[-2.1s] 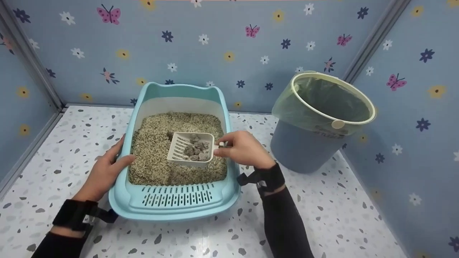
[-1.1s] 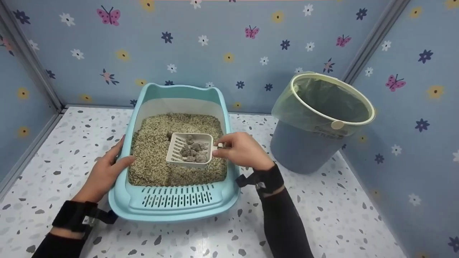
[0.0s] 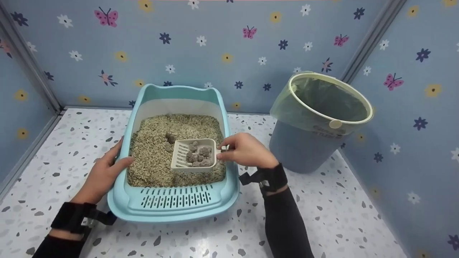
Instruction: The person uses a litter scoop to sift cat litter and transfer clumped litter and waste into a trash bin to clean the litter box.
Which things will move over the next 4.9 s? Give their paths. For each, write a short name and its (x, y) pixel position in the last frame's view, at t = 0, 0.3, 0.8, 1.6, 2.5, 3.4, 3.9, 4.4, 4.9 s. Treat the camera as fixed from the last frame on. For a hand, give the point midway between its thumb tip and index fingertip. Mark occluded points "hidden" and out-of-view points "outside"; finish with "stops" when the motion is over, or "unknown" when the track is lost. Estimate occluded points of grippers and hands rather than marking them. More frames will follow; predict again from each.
white slotted litter scoop: (195, 155) (197, 156) (206, 155) (198, 155) (199, 153) (241, 117) (274, 92) (302, 85) (320, 86)
bunch of gray litter clumps: (199, 156) (202, 156) (209, 155) (200, 155) (200, 152) (242, 117) (276, 93) (301, 85) (321, 88)
right hand: (216, 153) (217, 153) (220, 153) (213, 153) (216, 152) (257, 119) (290, 102) (315, 94) (331, 96)

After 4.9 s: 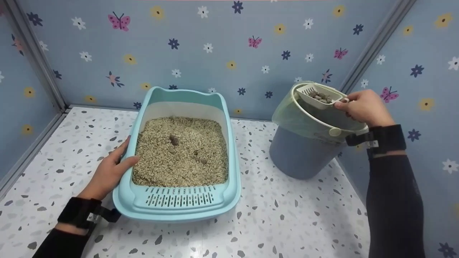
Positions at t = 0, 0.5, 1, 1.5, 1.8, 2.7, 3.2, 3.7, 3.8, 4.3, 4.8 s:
white slotted litter scoop: (321, 96) (326, 102) (322, 106) (321, 104) (322, 102) (294, 84) (236, 109) (213, 141) (213, 147) (219, 160) (216, 157)
bunch of gray litter clumps: (321, 97) (326, 106) (323, 115) hidden hidden hidden hidden hidden hidden hidden hidden
right hand: (331, 106) (337, 111) (342, 114) (342, 106) (344, 107) (314, 94) (255, 112) (228, 134) (225, 134) (211, 131) (211, 131)

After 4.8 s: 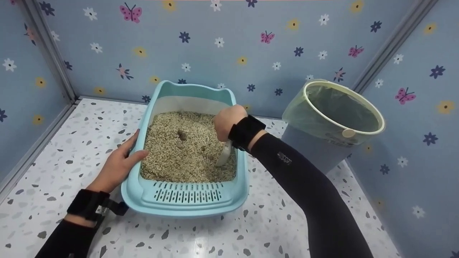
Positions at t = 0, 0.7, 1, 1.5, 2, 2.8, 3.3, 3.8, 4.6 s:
white slotted litter scoop: (224, 154) (211, 153) (205, 150) (197, 146) (191, 144) (188, 143) (185, 142) (184, 140) (181, 139)
right hand: (221, 127) (218, 128) (214, 129) (210, 132) (206, 134) (201, 137) (196, 136) (195, 134) (191, 133)

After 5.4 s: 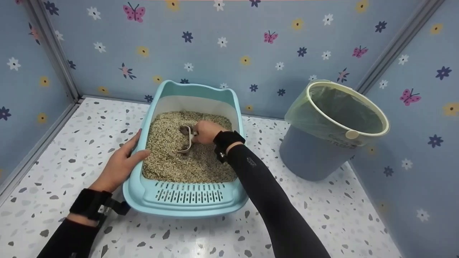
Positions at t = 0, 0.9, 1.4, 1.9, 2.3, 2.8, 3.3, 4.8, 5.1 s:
white slotted litter scoop: (181, 139) (179, 141) (175, 141) (168, 137) (169, 130) (179, 122) (184, 119) (217, 139) (216, 139)
right hand: (191, 135) (190, 138) (187, 138) (188, 135) (188, 133) (197, 127) (203, 127) (234, 146) (233, 147)

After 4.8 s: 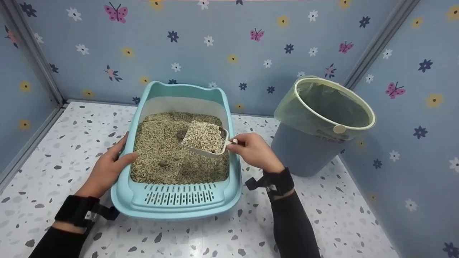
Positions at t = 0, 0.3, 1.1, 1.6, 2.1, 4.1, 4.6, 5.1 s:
white slotted litter scoop: (206, 139) (205, 139) (205, 143) (206, 145) (202, 143) (204, 146) (208, 145) (201, 147)

